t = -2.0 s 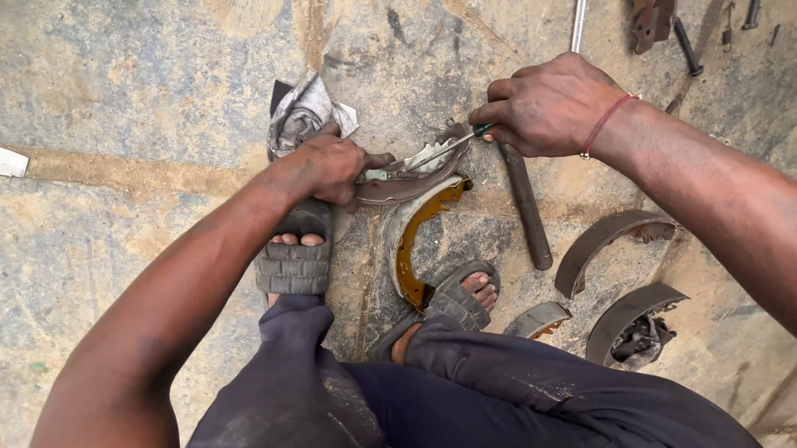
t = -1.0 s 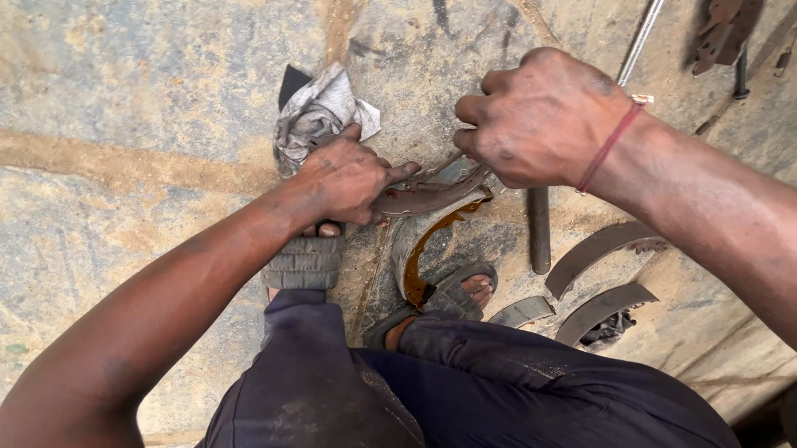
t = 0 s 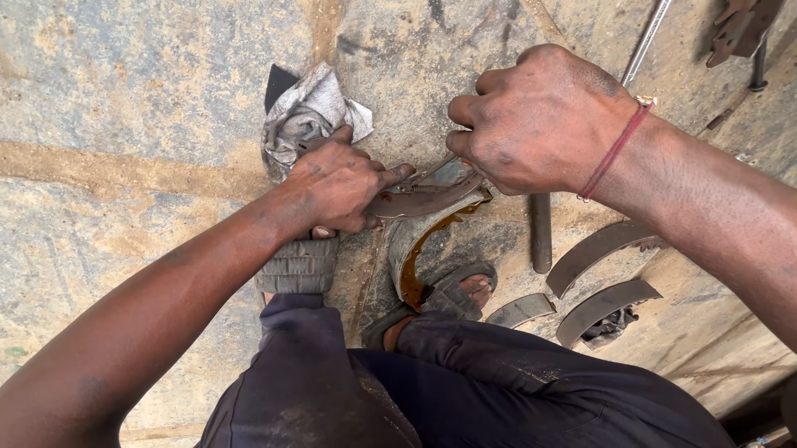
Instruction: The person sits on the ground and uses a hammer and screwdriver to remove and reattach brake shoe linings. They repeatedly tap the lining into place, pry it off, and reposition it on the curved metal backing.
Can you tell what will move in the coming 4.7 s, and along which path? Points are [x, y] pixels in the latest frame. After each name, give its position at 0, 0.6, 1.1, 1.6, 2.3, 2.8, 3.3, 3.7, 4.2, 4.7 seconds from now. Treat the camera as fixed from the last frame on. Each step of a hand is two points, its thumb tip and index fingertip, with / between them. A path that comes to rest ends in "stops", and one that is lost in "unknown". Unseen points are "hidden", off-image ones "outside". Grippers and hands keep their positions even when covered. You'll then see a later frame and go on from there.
green-handled screwdriver: [443, 165] [443, 166] [466, 157] [476, 176] [464, 184] [464, 197] [471, 191] [448, 212] [454, 211] [434, 200]
rusty brake shoe with silver lever: [401, 203] [400, 207] [402, 204] [402, 212] [394, 206] [394, 212] [392, 206] [385, 217] [381, 216] [380, 232]
left hand: [346, 210]/[404, 170] [348, 214]/[405, 173] [363, 224]/[402, 165] [353, 203]/[408, 159] [366, 205]/[413, 152] [348, 199]/[420, 151] [354, 212]/[419, 156] [340, 200]/[419, 154] [351, 226]/[416, 159] [353, 229]/[426, 167]
right hand: [484, 145]/[477, 137] [478, 134]/[460, 134] [500, 155]/[483, 127] [511, 186]/[508, 157] [485, 195]/[491, 168] [488, 199]/[515, 201] [484, 200]/[538, 206] [467, 211]/[521, 239] [466, 217]/[517, 242] [457, 193]/[519, 186]

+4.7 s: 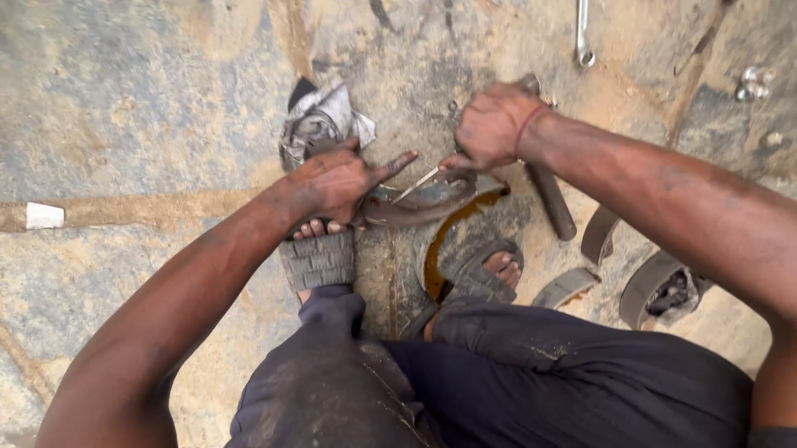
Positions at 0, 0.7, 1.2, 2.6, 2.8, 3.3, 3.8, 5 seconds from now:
green-handled screwdriver: [433, 174] [443, 194] [444, 203] [443, 196] [458, 194] [455, 191] [459, 199] [444, 232]
rusty brake shoe with silver lever: [389, 213] [391, 213] [385, 210] [379, 201] [381, 207] [379, 198] [377, 205] [377, 214]
left hand: [365, 216]/[417, 144] [356, 223]/[416, 163] [350, 208]/[394, 161] [355, 213]/[363, 164] [349, 215]/[360, 169] [353, 211]/[373, 162] [362, 211]/[374, 165] [356, 224]/[368, 168]
right hand: [454, 163]/[510, 141] [458, 203]/[515, 212] [463, 204]/[499, 225] [461, 199]/[510, 206] [464, 198]/[504, 196] [460, 207]/[455, 184] [471, 212]/[470, 194] [455, 242]/[469, 238]

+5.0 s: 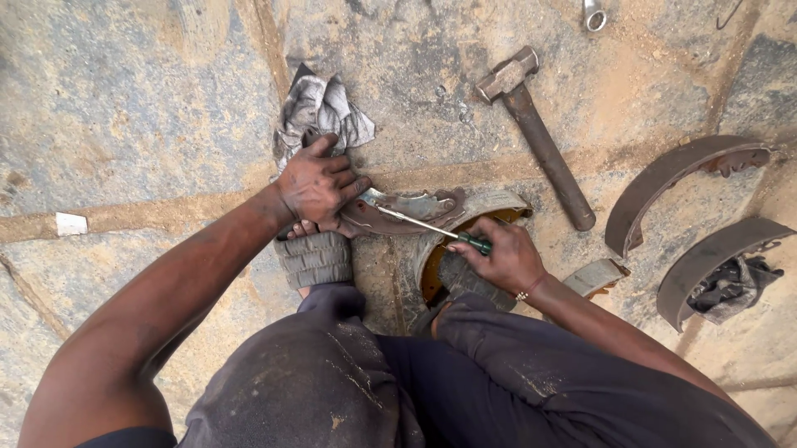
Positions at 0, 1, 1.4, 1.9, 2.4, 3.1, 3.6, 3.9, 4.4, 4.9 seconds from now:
green-handled screwdriver: [446, 233] [434, 156] [491, 206] [483, 204] [468, 194] [475, 208] [511, 228] [519, 238] [471, 202] [617, 202]
rusty brake shoe with silver lever: [371, 218] [383, 210] [394, 210] [399, 202] [438, 204] stops
left hand: [353, 228]/[363, 172] [364, 228]/[373, 171] [373, 212]/[389, 170] [373, 225]/[391, 165] [390, 159]/[382, 153] [461, 122]/[441, 95] [508, 239]/[501, 215] [493, 241]/[495, 233] [478, 223]/[494, 227] [546, 224]/[554, 175]
right hand: [456, 243]/[474, 239] [423, 138]/[455, 107] [501, 218]/[520, 201] [496, 213]/[508, 204] [486, 210]/[503, 197] [493, 212]/[509, 199] [540, 217]/[564, 202] [543, 224]/[556, 206] [539, 217]/[545, 161] [646, 207]/[668, 193]

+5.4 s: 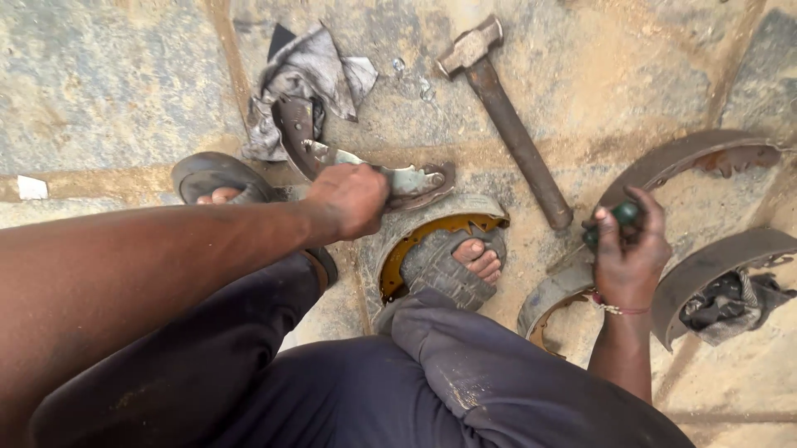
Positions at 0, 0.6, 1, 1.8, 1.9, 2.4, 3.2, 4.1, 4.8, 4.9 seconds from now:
green-handled screwdriver: [608, 228] [578, 197] stops
rusty brake shoe with silver lever: [342, 182] [344, 185] [355, 183] [312, 166] [315, 164] [337, 169] [323, 157] [316, 153] [323, 161] [322, 161]
left hand: [364, 210]/[356, 207] [414, 205]/[393, 174] [408, 176]/[390, 159] [329, 103]/[359, 79] [336, 95]/[361, 71] [366, 194]/[365, 200] [367, 166]/[365, 155] [360, 180]/[362, 172] [356, 181]/[391, 171] [358, 176]/[384, 169]
right hand: [601, 209]/[626, 185] [412, 201]/[429, 172] [408, 178]/[418, 157] [392, 193]/[381, 183] [400, 200]/[389, 191] [463, 191]/[466, 182] [401, 192]/[408, 173] [404, 178]/[415, 172] [497, 176]/[508, 173] [493, 185]/[504, 183]

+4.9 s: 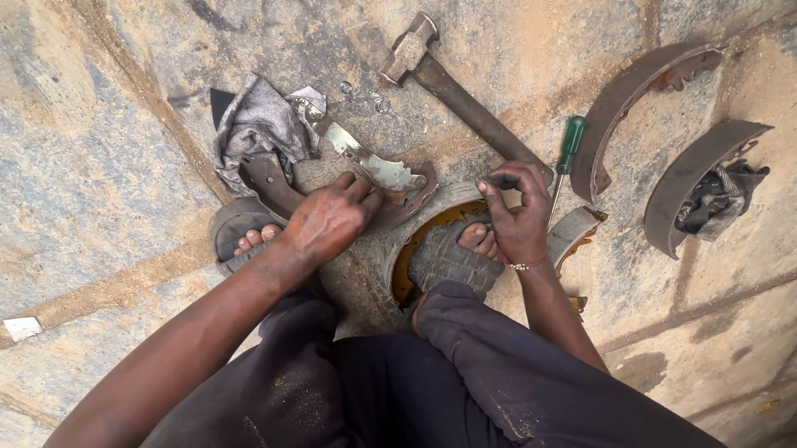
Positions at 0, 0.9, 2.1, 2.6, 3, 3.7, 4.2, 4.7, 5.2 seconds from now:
rusty brake shoe with silver lever: [311, 209] [309, 207] [316, 209] [313, 209] [315, 211] [312, 208] [315, 207] [331, 205] [332, 203]
small hooked wire spring: [401, 199] [401, 199] [419, 197] [418, 197] [419, 198] [416, 197] [427, 185] [439, 176] [442, 152]
left hand: [348, 208]/[371, 193] [363, 209]/[378, 185] [371, 214]/[378, 195] [374, 225]/[375, 207] [368, 225]/[378, 199] [380, 222]/[395, 195] [410, 209]/[422, 192] [394, 184]/[382, 157] [388, 163]/[390, 148]
right hand: [480, 184]/[490, 179] [455, 194]/[468, 179] [427, 207]/[443, 183] [431, 202]/[445, 183] [427, 204]/[443, 185] [432, 204]/[446, 186] [491, 186]/[487, 180] [443, 168]/[441, 154] [489, 169]/[494, 157]

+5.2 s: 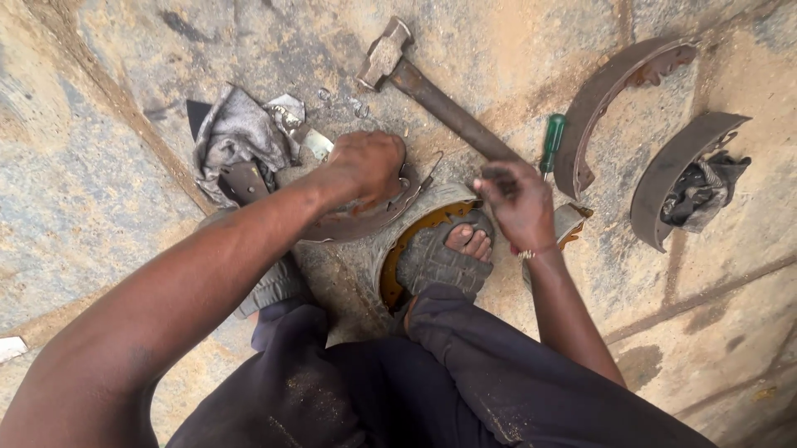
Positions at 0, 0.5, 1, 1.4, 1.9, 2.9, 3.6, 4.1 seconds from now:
rusty brake shoe with silver lever: [326, 224] [344, 199] [333, 190] [339, 191] [305, 212] [250, 261] [296, 267] [303, 266]
yellow brake shoe with grey lining: [405, 229] [405, 229] [405, 229] [405, 229] [405, 229] [343, 248] [322, 269] [322, 269]
left hand: [379, 182]/[380, 167] [352, 145]/[347, 148] [358, 112]/[335, 77] [386, 117]/[364, 107] [350, 196]/[345, 129] [265, 213]/[260, 182] [311, 221]/[304, 178] [314, 221]/[305, 188]
right hand: [477, 183]/[482, 171] [472, 191]/[480, 178] [348, 167]/[365, 107] [353, 142]/[368, 122] [357, 162]/[353, 157] [388, 195]/[382, 175] [389, 222]/[376, 208] [369, 289]/[345, 261]

